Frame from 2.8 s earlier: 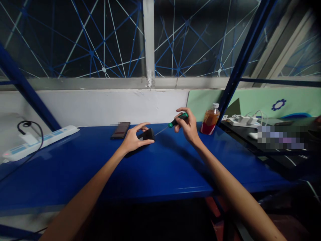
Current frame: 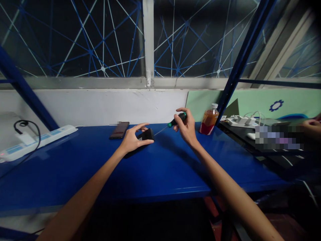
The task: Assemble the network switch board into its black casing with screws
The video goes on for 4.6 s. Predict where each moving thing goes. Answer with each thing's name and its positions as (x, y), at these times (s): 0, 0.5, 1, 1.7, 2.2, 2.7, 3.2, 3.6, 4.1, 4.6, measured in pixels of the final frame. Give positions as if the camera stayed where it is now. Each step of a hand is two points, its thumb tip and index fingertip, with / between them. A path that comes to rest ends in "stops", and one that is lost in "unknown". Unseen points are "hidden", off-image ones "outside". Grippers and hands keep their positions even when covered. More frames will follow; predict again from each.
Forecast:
black network switch casing: (143, 138) (143, 138) (143, 138) (143, 138) (143, 138) (143, 138) (143, 138) (143, 138) (143, 138) (146, 146)
left hand: (152, 141)/(150, 125) (152, 141)/(150, 125) (152, 141)/(150, 125) (152, 141)/(150, 126) (153, 141)/(150, 126) (153, 142)/(150, 128) (152, 141)/(150, 129) (152, 141)/(150, 128) (152, 141)/(150, 128) (158, 154)/(158, 138)
right hand: (175, 116)/(177, 112) (175, 116)/(176, 111) (175, 116)/(177, 111) (174, 116)/(176, 112) (175, 117)/(177, 111) (175, 117)/(176, 111) (173, 117)/(175, 113) (172, 118)/(175, 111) (170, 119)/(176, 111) (174, 121)/(176, 115)

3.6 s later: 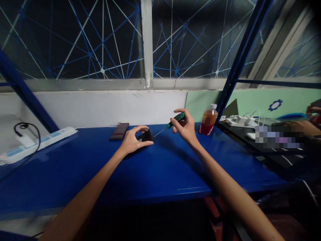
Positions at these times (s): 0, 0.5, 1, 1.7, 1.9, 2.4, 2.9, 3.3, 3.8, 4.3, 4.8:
black network switch casing: (142, 139) (143, 139) (146, 147) (146, 148) (147, 149) (148, 158) (148, 158) (147, 148) (147, 145) (144, 148) (143, 149)
left hand: (152, 142)/(149, 129) (152, 142)/(150, 129) (158, 155)/(158, 139) (159, 158)/(160, 143) (158, 159)/(163, 143) (160, 147)/(160, 150) (158, 147)/(144, 140) (152, 150)/(155, 137) (153, 147)/(158, 138) (156, 151)/(162, 139) (159, 143)/(159, 145)
right hand: (172, 119)/(175, 112) (169, 120)/(175, 112) (174, 122)/(176, 116) (170, 125)/(172, 119) (172, 124)/(173, 118) (173, 123)/(175, 117) (173, 123)/(174, 118) (174, 123)/(174, 118) (175, 122)/(176, 117) (176, 120)/(177, 116) (172, 121)/(174, 117)

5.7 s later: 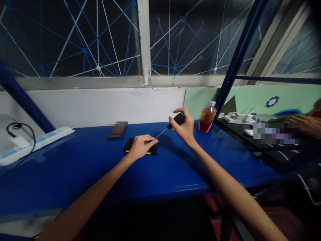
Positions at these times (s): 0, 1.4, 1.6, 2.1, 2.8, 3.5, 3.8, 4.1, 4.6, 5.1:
green and black screwdriver: (173, 123) (173, 124) (173, 124) (173, 123) (182, 117) (175, 122) (173, 124) (172, 124) (172, 124) (176, 121)
left hand: (157, 141)/(158, 142) (157, 139)/(158, 141) (157, 140)/(159, 140) (157, 140)/(158, 142) (160, 139)/(161, 137) (157, 143)/(156, 138) (156, 141)/(156, 142) (156, 140)/(157, 142) (158, 144)/(159, 134) (158, 155)/(159, 136)
right hand: (171, 118)/(174, 114) (171, 118)/(174, 113) (171, 118)/(174, 114) (172, 117)/(174, 113) (181, 112)/(185, 108) (173, 117)/(176, 113) (171, 118)/(174, 115) (170, 119)/(173, 115) (170, 119)/(173, 115) (174, 116)/(177, 113)

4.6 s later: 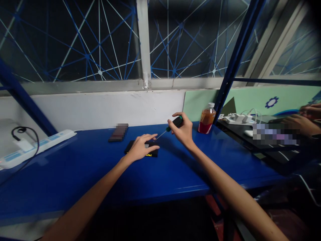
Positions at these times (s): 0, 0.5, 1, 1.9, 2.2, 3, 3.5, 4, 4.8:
black network switch casing: (142, 149) (144, 148) (147, 141) stops
green and black screwdriver: (172, 126) (176, 123) (177, 121) (176, 122) stops
left hand: (158, 146)/(159, 135) (159, 157)/(160, 138) (157, 146)/(155, 130) stops
right hand: (170, 121)/(173, 117) (174, 118)/(177, 115) (177, 115)/(180, 113) (174, 116)/(179, 113) (174, 116)/(179, 113) (174, 116)/(177, 113) (173, 116)/(177, 114) (174, 117)/(177, 114) (176, 118)/(178, 113)

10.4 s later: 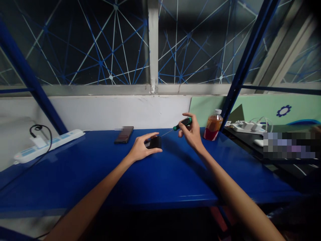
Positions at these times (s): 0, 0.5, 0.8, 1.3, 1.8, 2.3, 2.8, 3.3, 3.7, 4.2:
black network switch casing: (151, 144) (151, 144) (151, 143) (151, 143) (150, 143) (150, 142) (147, 151) (147, 152) stops
green and black screwdriver: (179, 126) (179, 125) (179, 126) (178, 125) (178, 125) (178, 126) (180, 131) (178, 132) stops
left hand: (161, 150)/(160, 133) (161, 150)/(160, 134) (161, 149)/(159, 133) (161, 149)/(159, 134) (161, 149)/(159, 133) (160, 148)/(158, 133) (163, 159)/(163, 140) (164, 161)/(164, 142) (163, 152)/(164, 143) (160, 148)/(161, 149)
right hand: (179, 123)/(183, 115) (178, 122)/(183, 116) (179, 122)/(183, 116) (178, 123)/(182, 116) (176, 124)/(182, 117) (176, 124)/(180, 116) (178, 128)/(179, 125) (175, 130)/(176, 127) (177, 128)/(178, 126) (176, 127)/(176, 125)

